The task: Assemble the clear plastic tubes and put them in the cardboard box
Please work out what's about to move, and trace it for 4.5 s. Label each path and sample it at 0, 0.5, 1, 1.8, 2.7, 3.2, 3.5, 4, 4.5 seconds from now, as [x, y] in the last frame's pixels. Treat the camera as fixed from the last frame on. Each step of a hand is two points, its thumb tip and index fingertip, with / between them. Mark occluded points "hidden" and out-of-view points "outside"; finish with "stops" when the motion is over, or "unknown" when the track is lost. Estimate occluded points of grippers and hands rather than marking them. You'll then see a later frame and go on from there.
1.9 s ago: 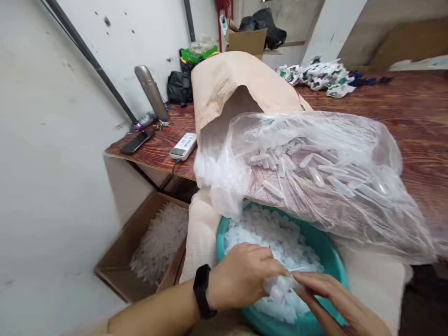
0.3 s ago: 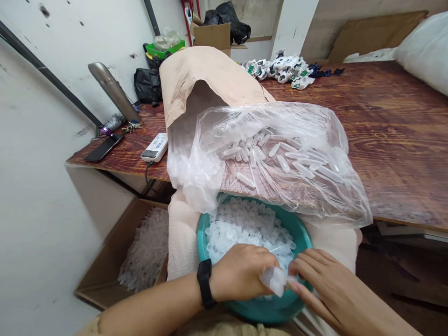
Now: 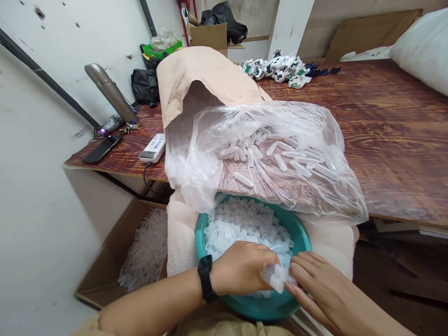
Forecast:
bunch of clear plastic tubes: [276, 276] [276, 248] [249, 235] [248, 260] [260, 281] [255, 274] [251, 266] [251, 268] [253, 274]
left hand: [278, 289]/[273, 275] [275, 257]/[269, 245] [265, 250]/[253, 244] [267, 274]/[257, 265] [261, 278]/[267, 271] [262, 282]/[262, 270] [264, 274]/[258, 263] [266, 277]/[259, 265] [257, 270]/[262, 266]
right hand: [284, 283]/[289, 289] [288, 238]/[283, 247] [290, 248]/[282, 256] [277, 269]/[266, 254] [277, 286]/[279, 280] [274, 275]/[268, 275] [275, 269]/[266, 258] [283, 270]/[268, 254] [276, 281]/[270, 268]

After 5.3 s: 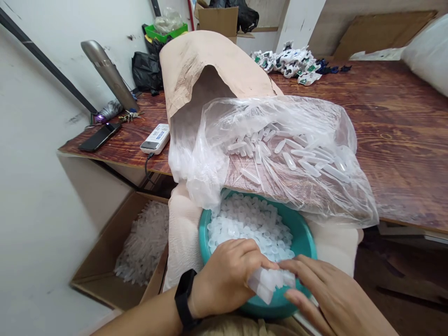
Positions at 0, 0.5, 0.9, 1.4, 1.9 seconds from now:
bunch of clear plastic tubes: [267, 282] [267, 279] [263, 281] [238, 228] [235, 224]
left hand: [265, 273]/[273, 269] [269, 279]/[273, 271] [269, 285]/[269, 274] [256, 239]/[251, 231] [257, 229]/[251, 223]
right hand: [289, 287]/[284, 277] [287, 291]/[283, 276] [280, 286]/[288, 291] [273, 220]/[273, 213] [258, 234]/[254, 219]

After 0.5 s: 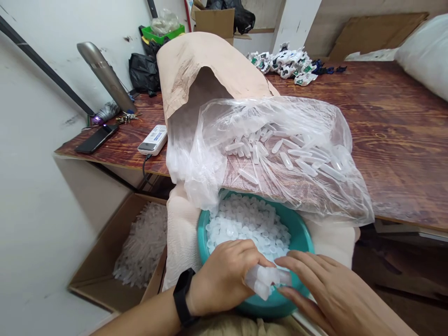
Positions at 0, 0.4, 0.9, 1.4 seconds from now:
bunch of clear plastic tubes: [265, 279] [261, 280] [236, 229] [233, 224]
left hand: [267, 279]/[271, 271] [267, 285]/[267, 274] [254, 239]/[249, 231] [255, 229]/[249, 223]
right hand: [284, 290]/[281, 275] [278, 286]/[286, 291] [271, 220]/[271, 213] [256, 234]/[252, 219]

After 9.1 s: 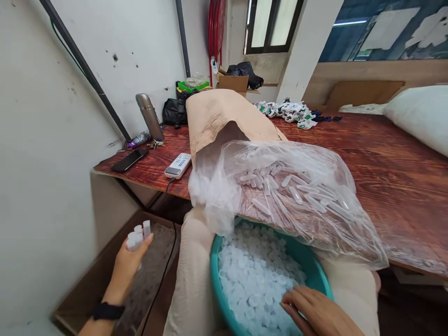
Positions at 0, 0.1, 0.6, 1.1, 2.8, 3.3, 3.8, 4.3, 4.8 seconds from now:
clear plastic bag: [287, 194] [287, 194] [287, 194] [287, 194] [280, 182] [283, 185] [286, 188] stops
heap of uncapped clear tubes: hidden hidden hidden hidden [251, 169] [254, 177] [258, 186] [264, 197] [267, 210]
left hand: [154, 235]/[147, 233] [152, 238]/[144, 236] [162, 231]/[162, 224] [250, 248]/[257, 243] [234, 152]/[228, 147] unknown
right hand: [285, 303]/[284, 308] [284, 299]/[282, 304] [257, 243]/[254, 230] unknown

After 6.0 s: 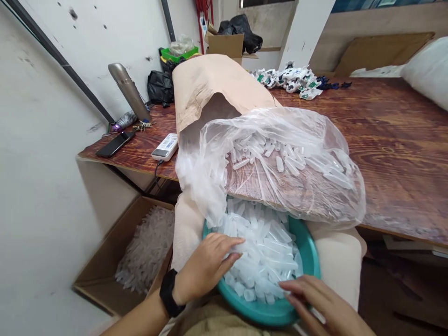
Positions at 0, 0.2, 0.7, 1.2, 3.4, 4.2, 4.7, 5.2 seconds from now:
bunch of clear plastic tubes: hidden hidden hidden [244, 286] [252, 277] [239, 257] [247, 280] [251, 287]
left hand: [239, 257]/[245, 244] [238, 254]/[244, 241] [236, 253]/[239, 241] [251, 296]/[251, 286] unknown
right hand: [292, 301]/[279, 290] [263, 296]/[248, 292] [267, 290]/[247, 290] [265, 279]/[254, 265] [251, 291]/[260, 285] [262, 287]/[242, 276] [264, 287]/[256, 274] [266, 289]/[252, 266]

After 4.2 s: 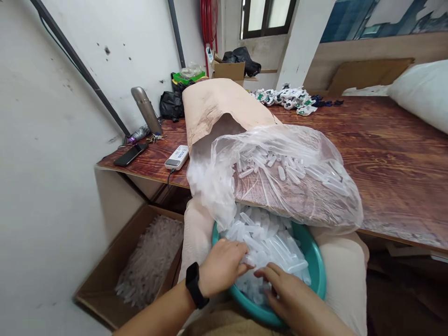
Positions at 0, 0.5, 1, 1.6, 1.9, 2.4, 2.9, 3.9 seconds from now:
bunch of clear plastic tubes: [249, 259] [259, 276] [262, 285] [260, 286] [264, 292] [265, 296] [264, 302] [237, 247]
left hand: [250, 264]/[247, 259] [257, 283]/[263, 272] [255, 289]/[260, 280] [257, 292]/[264, 282] [255, 295]/[266, 285] [257, 298]/[268, 288] [259, 300]/[271, 294] [251, 249]/[250, 252]
right hand: [272, 288]/[252, 277] [274, 283]/[266, 270] [276, 288]/[262, 266] [275, 291]/[267, 276] [278, 290]/[267, 274] [276, 298]/[280, 305] [275, 290]/[282, 318] [268, 293]/[252, 291]

